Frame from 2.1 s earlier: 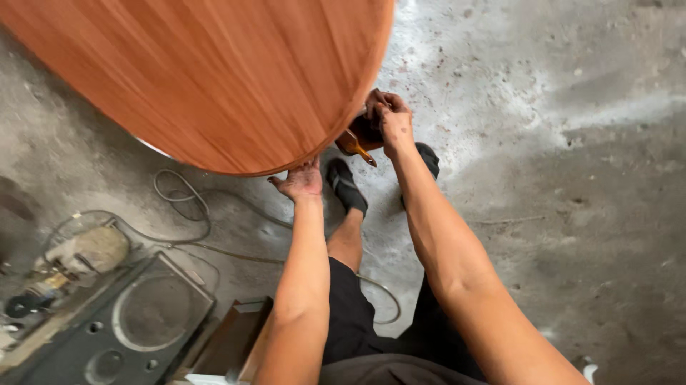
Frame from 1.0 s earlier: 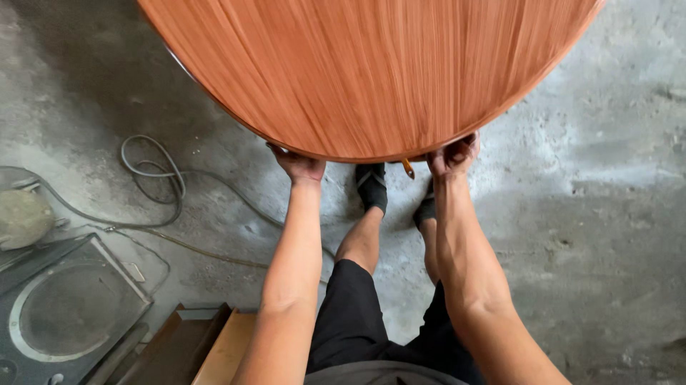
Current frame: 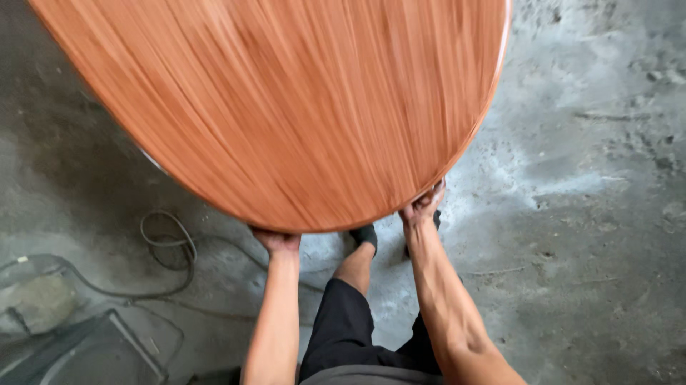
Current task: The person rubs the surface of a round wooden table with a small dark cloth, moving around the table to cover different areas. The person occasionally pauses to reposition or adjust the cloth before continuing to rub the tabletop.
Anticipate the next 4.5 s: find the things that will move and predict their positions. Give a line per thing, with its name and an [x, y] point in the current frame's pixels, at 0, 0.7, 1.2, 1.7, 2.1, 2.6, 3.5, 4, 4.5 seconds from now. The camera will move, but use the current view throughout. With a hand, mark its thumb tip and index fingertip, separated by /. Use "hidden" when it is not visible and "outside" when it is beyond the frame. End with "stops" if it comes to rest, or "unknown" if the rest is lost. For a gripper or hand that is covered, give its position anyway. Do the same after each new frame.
oval wooden table: [289, 86] outside outside outside outside outside outside outside outside
small dark cloth: [426, 198] [572, 221] [646, 221] [682, 235] hidden hidden hidden hidden hidden
left hand: [247, 213]/[263, 191] [321, 250]/[340, 220] [378, 235]/[406, 229] [424, 206]/[448, 180] [466, 179]/[492, 156] [478, 113]/[507, 92] [509, 5]/outside outside outside
right hand: [443, 173]/[425, 161] [607, 183]/[575, 161] [671, 183]/[666, 170] outside outside outside outside outside outside

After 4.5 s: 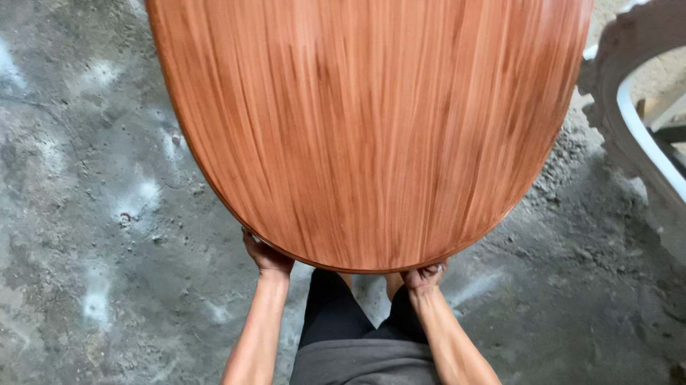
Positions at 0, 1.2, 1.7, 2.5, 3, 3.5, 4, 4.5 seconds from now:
oval wooden table: [370, 112] [372, 82] [381, 37] [389, 36] [422, 18] [398, 12] outside outside
left hand: [244, 223]/[268, 203] [257, 146]/[284, 143] [257, 151]/[292, 144] [255, 150]/[289, 143] [275, 164]/[312, 158] [284, 161]/[309, 147] [335, 137]/[350, 125] [377, 75]/[390, 66]
right hand: [439, 242]/[434, 241] [428, 187]/[416, 170] [429, 174]/[420, 157] [430, 170]/[417, 158] [454, 187]/[444, 178] [476, 157]/[469, 144] [536, 102]/[523, 84] [584, 30]/[567, 10]

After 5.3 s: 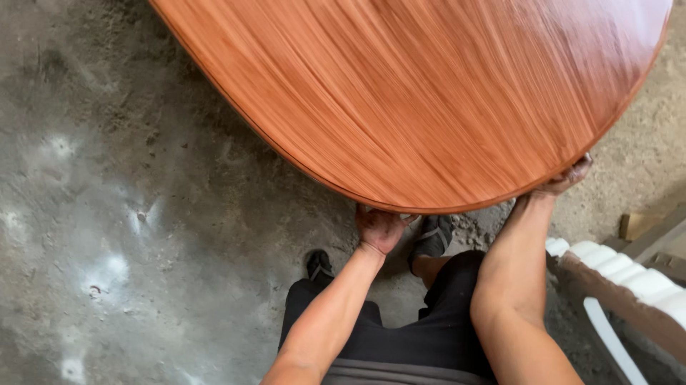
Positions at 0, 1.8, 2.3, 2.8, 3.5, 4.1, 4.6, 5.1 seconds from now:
oval wooden table: [429, 80] [295, 147] stops
small dark cloth: hidden hidden [398, 220] [407, 232] [420, 252] [342, 337] [387, 269] [435, 195]
left hand: [358, 193]/[390, 178] [271, 212]/[290, 202] [310, 292]/[310, 281] [260, 305]/[262, 294] [265, 295]/[267, 286] [283, 360]/[289, 339] [337, 242]/[343, 226] [328, 239]/[332, 220]

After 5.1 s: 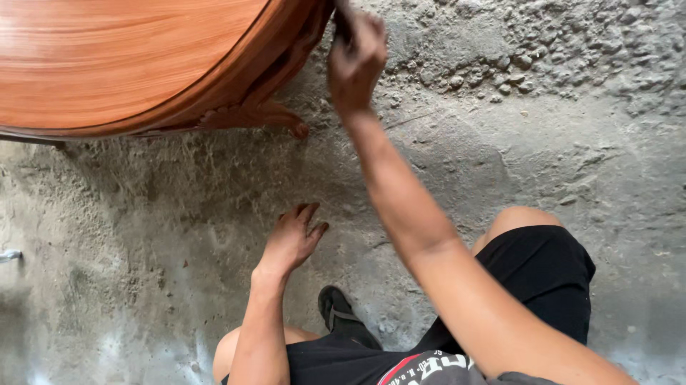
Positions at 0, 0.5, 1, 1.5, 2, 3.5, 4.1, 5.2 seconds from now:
small dark cloth: [343, 24] [334, 44] [325, 64] [296, 114] [341, 152] [317, 113] [332, 123] [337, 92]
left hand: [324, 228]/[315, 205] [316, 243]/[305, 217] [299, 250]/[286, 223] [295, 248]/[281, 220] [347, 205]/[337, 177] [311, 222]/[292, 199] [300, 226]/[280, 201] [266, 215]/[241, 200]
right hand: [336, 39]/[329, 20] outside [312, 63]/[310, 67] [289, 110]/[286, 101] [339, 153]/[337, 144] [315, 113]/[320, 106] [324, 122]/[319, 118] [340, 88]/[335, 74]

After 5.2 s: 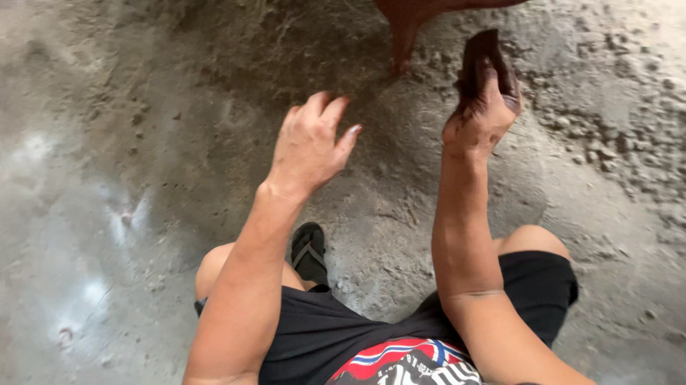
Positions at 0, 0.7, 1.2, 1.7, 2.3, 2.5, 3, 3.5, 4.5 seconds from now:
small dark cloth: [481, 62] [407, 59] [400, 85] [478, 30] outside [594, 79] [477, 221] hidden outside
left hand: [355, 131]/[341, 99] [355, 127]/[337, 93] [342, 95]/[317, 80] [321, 84]/[295, 77] [343, 94]/[317, 83] [358, 90]/[339, 82] [372, 134]/[368, 121] outside outside
right hand: [489, 61]/[493, 44] [408, 54]/[409, 47] [381, 75]/[373, 58] outside outside [601, 92]/[587, 81] [484, 232]/[474, 219] unknown

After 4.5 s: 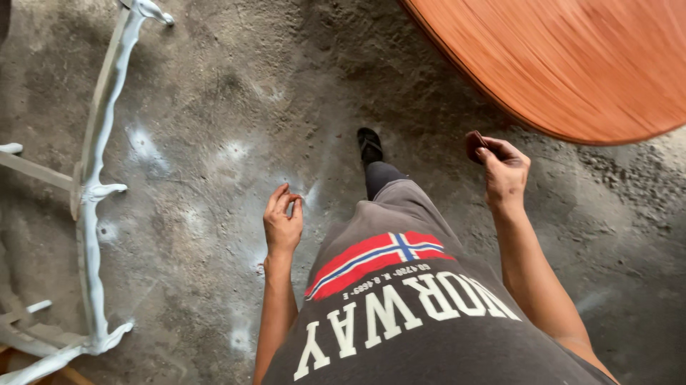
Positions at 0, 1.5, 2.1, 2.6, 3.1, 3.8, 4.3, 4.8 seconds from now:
small dark cloth: [476, 147] outside outside hidden hidden outside [509, 43] [563, 97]
left hand: [296, 202]/[296, 194] outside outside outside [316, 52]/[310, 45] [363, 139]/[357, 130] [416, 163]/[409, 152] [451, 179]/[443, 166]
right hand: [482, 149]/[481, 138] outside outside unknown

